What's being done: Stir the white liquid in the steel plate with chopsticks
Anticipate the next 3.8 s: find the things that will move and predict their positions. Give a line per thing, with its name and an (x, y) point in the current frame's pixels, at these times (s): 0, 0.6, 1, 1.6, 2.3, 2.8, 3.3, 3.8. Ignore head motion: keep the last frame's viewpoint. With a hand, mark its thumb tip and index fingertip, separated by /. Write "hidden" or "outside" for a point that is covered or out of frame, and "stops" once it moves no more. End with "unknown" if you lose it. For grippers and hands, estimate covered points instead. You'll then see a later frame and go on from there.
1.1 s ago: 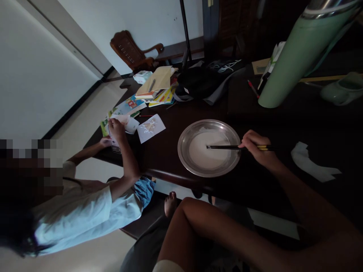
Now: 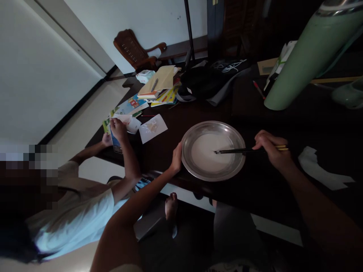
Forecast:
black chopsticks with gold bands: (252, 150) (240, 152) (240, 152) (250, 153) (254, 149) (253, 152) (242, 155) (241, 153)
right hand: (257, 137)/(251, 151) (242, 148)/(242, 155) (241, 149)/(241, 156) (255, 141)/(249, 154) (259, 137)/(253, 151) (259, 138)/(254, 153) (242, 147)/(244, 157) (241, 148)/(242, 155)

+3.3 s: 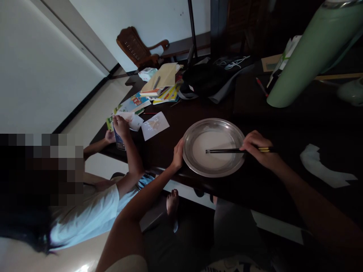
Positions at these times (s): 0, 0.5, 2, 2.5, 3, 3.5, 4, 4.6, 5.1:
black chopsticks with gold bands: (242, 150) (240, 148) (246, 150) (244, 146) (254, 147) (252, 150) (242, 150) (249, 143) (255, 143)
right hand: (242, 142)/(243, 152) (240, 144)/(242, 150) (250, 138)/(246, 150) (243, 141)/(244, 148) (257, 134)/(253, 148) (257, 135)/(253, 149) (244, 141)/(243, 151) (247, 138)/(248, 147) (258, 133)/(253, 145)

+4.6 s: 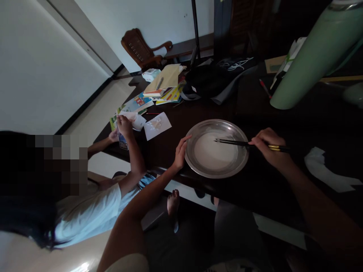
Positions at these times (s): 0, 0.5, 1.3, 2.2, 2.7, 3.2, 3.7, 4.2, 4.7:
black chopsticks with gold bands: (252, 144) (258, 144) (252, 144) (256, 147) (257, 148) (256, 150) (250, 149) (247, 149) (246, 150)
right hand: (250, 139)/(251, 148) (261, 135)/(256, 147) (253, 139)/(251, 148) (259, 136)/(254, 149) (262, 135)/(256, 148) (261, 136)/(256, 151) (256, 139)/(251, 152) (250, 142)/(247, 151) (246, 143)/(246, 150)

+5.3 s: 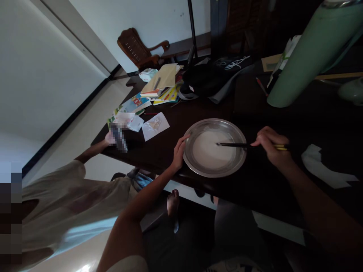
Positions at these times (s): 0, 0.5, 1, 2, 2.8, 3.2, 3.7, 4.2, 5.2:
black chopsticks with gold bands: (253, 146) (253, 149) (243, 153) (240, 150) (236, 152) (237, 151) (240, 148) (246, 148) (249, 152)
right hand: (256, 136)/(250, 148) (260, 136)/(252, 151) (245, 143)/(243, 154) (239, 145)/(240, 153) (235, 148)/(235, 154) (237, 147)/(238, 154) (237, 146)/(239, 153) (247, 140)/(245, 151) (255, 138)/(250, 153)

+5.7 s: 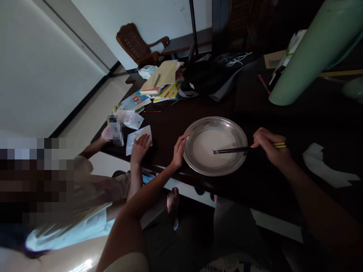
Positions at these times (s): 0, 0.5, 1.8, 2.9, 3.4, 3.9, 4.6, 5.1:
black chopsticks with gold bands: (250, 148) (244, 150) (248, 147) (258, 141) (258, 145) (253, 146) (251, 141) (258, 139)
right hand: (255, 136)/(250, 149) (248, 142)/(246, 151) (250, 138)/(250, 148) (261, 132)/(255, 144) (264, 130)/(257, 146) (257, 133)/(253, 147) (252, 133)/(251, 144) (260, 131)/(256, 142)

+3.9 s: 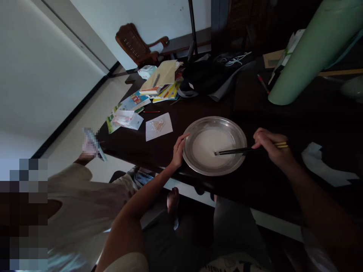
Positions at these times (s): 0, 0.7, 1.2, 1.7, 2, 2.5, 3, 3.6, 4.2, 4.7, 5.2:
black chopsticks with gold bands: (252, 149) (250, 144) (257, 142) (260, 144) (251, 143) (254, 142) (260, 142) (243, 151) (244, 151) (249, 149) (255, 151)
right hand: (255, 136)/(251, 150) (250, 136)/(250, 147) (258, 134)/(255, 145) (265, 132)/(258, 146) (249, 138)/(251, 147) (254, 135)/(253, 146) (264, 130)/(258, 144) (246, 142)/(246, 152) (242, 146)/(245, 153) (250, 143)/(250, 152) (258, 141)/(254, 153)

